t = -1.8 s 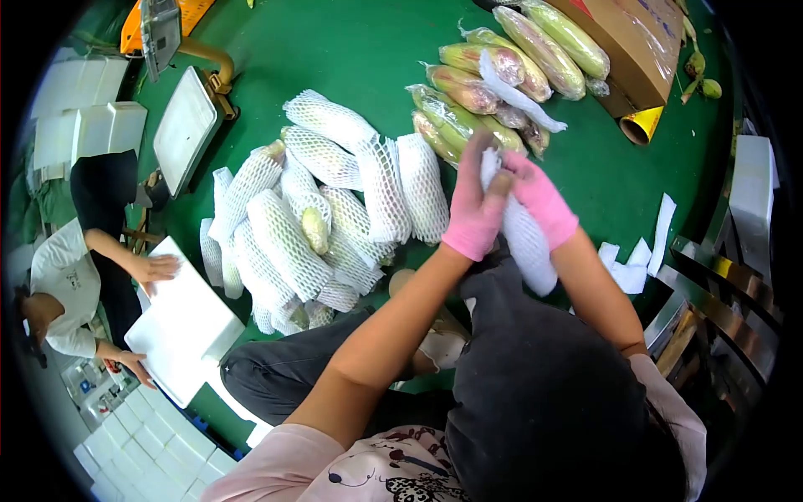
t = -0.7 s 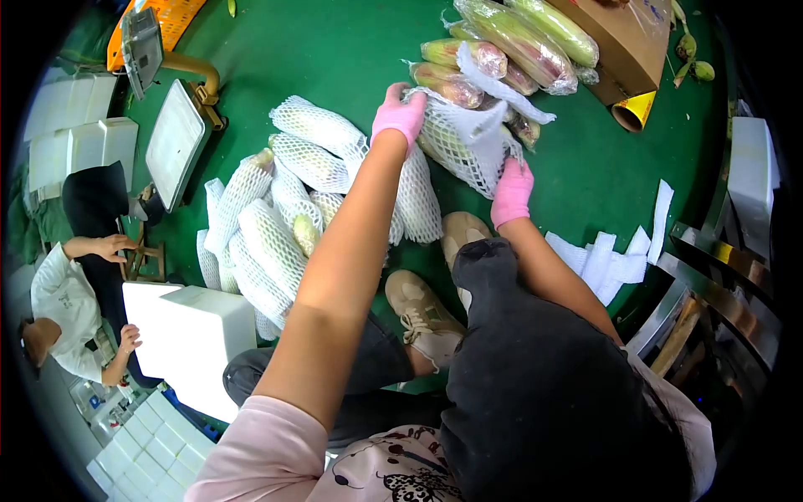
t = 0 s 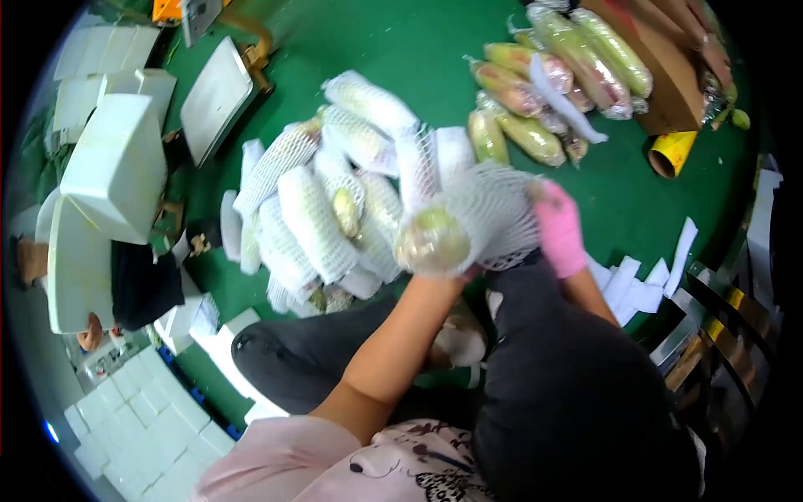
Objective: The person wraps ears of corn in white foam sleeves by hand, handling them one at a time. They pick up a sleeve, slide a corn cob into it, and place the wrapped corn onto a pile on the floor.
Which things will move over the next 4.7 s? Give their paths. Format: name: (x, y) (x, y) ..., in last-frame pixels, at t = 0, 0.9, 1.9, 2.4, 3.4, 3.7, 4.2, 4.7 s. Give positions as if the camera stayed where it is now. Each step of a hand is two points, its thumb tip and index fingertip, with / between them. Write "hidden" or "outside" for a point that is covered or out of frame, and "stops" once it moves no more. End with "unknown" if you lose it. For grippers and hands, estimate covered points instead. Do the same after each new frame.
white foam net sleeve: (474, 220) (390, 193) stops
white foam net sleeve: (561, 103) (523, 224) (540, 183) (529, 230) (323, 93) (294, 33) stops
white foam net sleeve: hidden hidden hidden hidden (561, 243) (537, 192) (552, 151) (510, 94)
plastic-wrapped ear of corn: (442, 233) (391, 198) stops
plastic-wrapped ear of corn: (487, 138) (487, 138) (521, 133) (504, 239) (327, 90) (294, 33) stops
left hand: (448, 198)/(468, 181) (501, 159)/(488, 150) (503, 125)/(491, 103) (470, 199)/(511, 189) (558, 204)/(567, 143) (508, 140)/(507, 130) (499, 133)/(511, 128) (483, 69)/(489, 65)
right hand: (529, 198)/(527, 185) (506, 175)/(501, 172) (578, 203)/(573, 190) (605, 199)/(587, 187) (556, 172)/(532, 160) (519, 131)/(519, 120) (574, 139)/(556, 129) (550, 106)/(557, 92)

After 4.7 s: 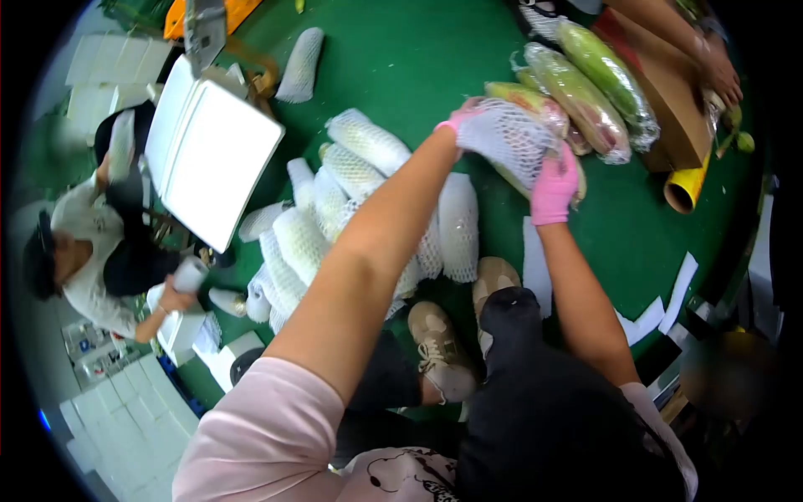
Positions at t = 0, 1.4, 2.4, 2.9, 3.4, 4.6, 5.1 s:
white foam net sleeve: (508, 138) (478, 247) (363, 156) stops
white foam net sleeve: (536, 264) hidden (542, 268) (572, 268) (530, 258) (542, 284) (512, 293)
plastic-wrapped pinkish ear of corn: (508, 136) (481, 252) (361, 157) stops
plastic-wrapped ear of corn: (512, 178) (512, 178) (512, 178) (527, 201) (536, 214) (536, 284) (496, 293)
left hand: (482, 110)/(489, 105) (451, 217)/(487, 198) (309, 185)/(288, 183) (566, 185)/(542, 146) (499, 216)/(510, 212) (519, 222)/(548, 224) (509, 249)/(524, 234)
right hand: (548, 152)/(555, 136) (546, 243)/(517, 222) (549, 256)/(560, 233) (545, 214)/(542, 188) (549, 256)/(547, 243) (627, 267)/(589, 251) (574, 304)/(548, 284)

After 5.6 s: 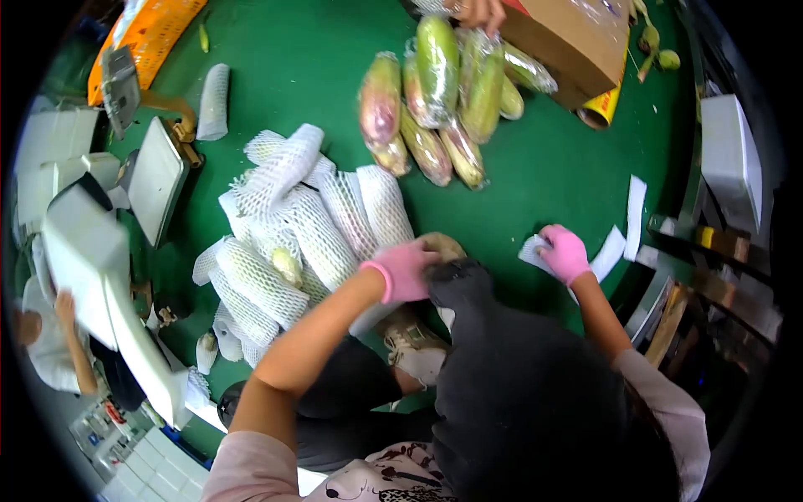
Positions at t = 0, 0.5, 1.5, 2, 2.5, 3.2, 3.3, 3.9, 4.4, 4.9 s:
white foam net sleeve: (542, 254) (468, 219) (351, 93) (428, 216) (467, 249) (499, 242) (489, 244) (483, 211) (475, 192) (483, 208)
plastic-wrapped pink-green ear of corn: (379, 100) (379, 100) (383, 129) (425, 185) (470, 217) (494, 218) (481, 223) (467, 228) (464, 217) (469, 212)
left hand: (427, 277)/(441, 257) (397, 155)/(382, 134) (362, 94)/(369, 93) (437, 207)/(440, 187) (450, 218)/(451, 218) (484, 205)/(480, 193) (467, 209)/(459, 205) (449, 205)/(464, 191) (448, 226)/(452, 193) (435, 196)/(438, 190)
right hand: (541, 247)/(543, 234) (404, 163)/(395, 157) (380, 82)/(387, 88) (458, 202)/(458, 182) (492, 186)/(485, 179) (518, 192)/(504, 194) (514, 194)/(494, 199) (509, 197)/(497, 193) (506, 180)/(494, 176) (501, 192)/(488, 184)

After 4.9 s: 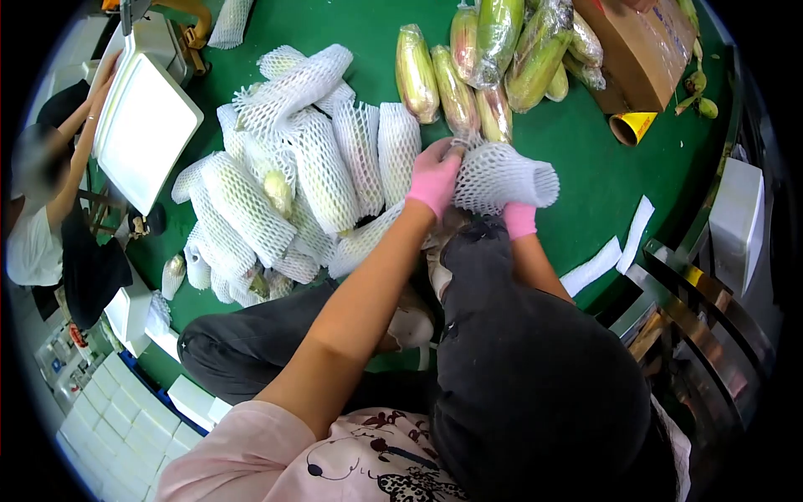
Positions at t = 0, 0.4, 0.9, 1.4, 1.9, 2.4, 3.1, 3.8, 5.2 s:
white foam net sleeve: (504, 178) (511, 218) (479, 215) (358, 82) (361, 93) (364, 126) stops
white foam net sleeve: (591, 267) (591, 267) (591, 267) (583, 270) (573, 230) (522, 193) (542, 17) (472, 221) (510, 183)
plastic-wrapped pink-green ear of corn: (489, 178) (504, 211) (478, 211) (351, 73) (358, 104) (364, 129) stops
plastic-wrapped green ear of corn: (540, 56) (540, 56) (540, 56) (540, 56) (540, 56) (540, 56) (534, 58) (472, 194) (497, 178)
left hand: (463, 152)/(464, 147) (486, 168)/(480, 161) (458, 178)/(478, 202) (363, 130)/(334, 47) (414, 134)/(397, 94) (478, 119)/(461, 115) (528, 7)/outside (478, 191)/(462, 165) (461, 169)/(456, 158)
right hand: (523, 168)/(511, 156) (505, 175)/(499, 178) (503, 167)/(495, 169) (627, 250)/(631, 250) (591, 193)/(593, 165) (475, 130)/(480, 124) (566, 11)/(573, 1) (484, 179)/(485, 160) (522, 180)/(511, 161)

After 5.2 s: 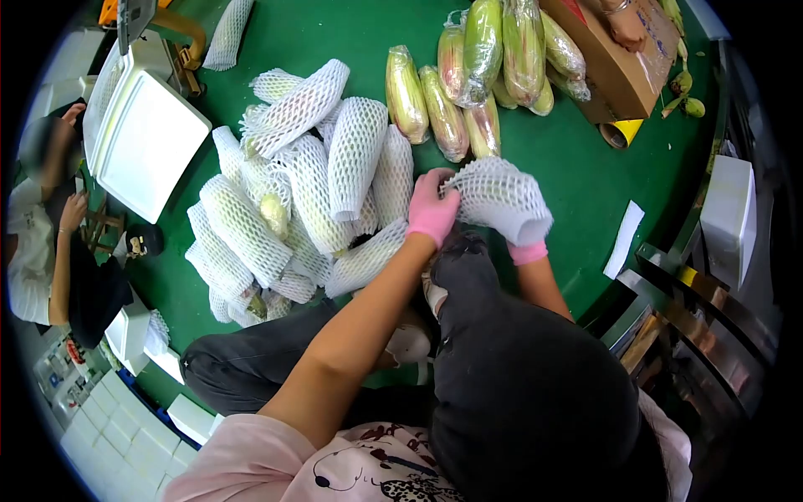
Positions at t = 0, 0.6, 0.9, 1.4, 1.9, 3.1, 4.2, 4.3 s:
white foam net sleeve: (499, 198) (483, 225) (459, 212) (265, 161) (273, 198) stops
white foam net sleeve: (624, 240) (624, 240) (624, 240) (630, 236) (557, 213) (369, 88) (484, 175) (495, 197)
plastic-wrapped green ear of corn: (487, 195) (478, 220) (459, 212) (267, 152) (274, 192) stops
plastic-wrapped yellowish ear of corn: (405, 94) (405, 94) (405, 94) (405, 94) (405, 94) (406, 116) (473, 240) (483, 252)
left hand: (451, 188)/(446, 176) (451, 175)/(437, 160) (451, 208)/(446, 222) (275, 220)/(235, 146) (395, 208)/(389, 142) (378, 106)/(378, 96) (452, 185)/(487, 185) (457, 230)/(484, 222)
right hand: (511, 195)/(499, 177) (484, 192)/(484, 189) (478, 189)/(473, 184) (623, 224)/(635, 220) (569, 194)/(565, 176) (386, 82)/(395, 77) (503, 184)/(484, 179) (507, 200)/(491, 193)

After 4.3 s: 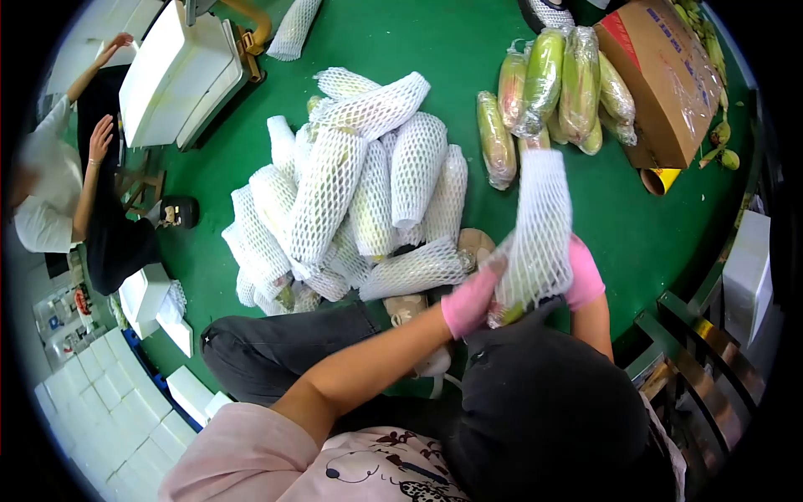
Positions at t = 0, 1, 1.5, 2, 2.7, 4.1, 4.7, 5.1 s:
white foam net sleeve: (540, 228) (511, 189) (241, 205) (248, 211) (247, 233) (230, 258) stops
plastic-wrapped yellowish ear of corn: (521, 279) (506, 198) (241, 206) (251, 220) hidden hidden hidden hidden
plastic-wrapped pinkish ear of corn: (496, 141) (496, 141) (493, 131) (562, 207) (572, 208) hidden hidden hidden
left hand: (503, 255)/(527, 251) (458, 228)/(461, 219) (266, 236)/(224, 216) (281, 241)/(235, 224) (422, 276)/(427, 249) (227, 254)/(220, 244) (232, 258)/(217, 245) (231, 261)/(215, 248)
right hand: (550, 233)/(536, 224) (503, 218)/(533, 171) (488, 166)/(508, 137) (538, 233)/(578, 213) (516, 257)/(535, 233) unknown

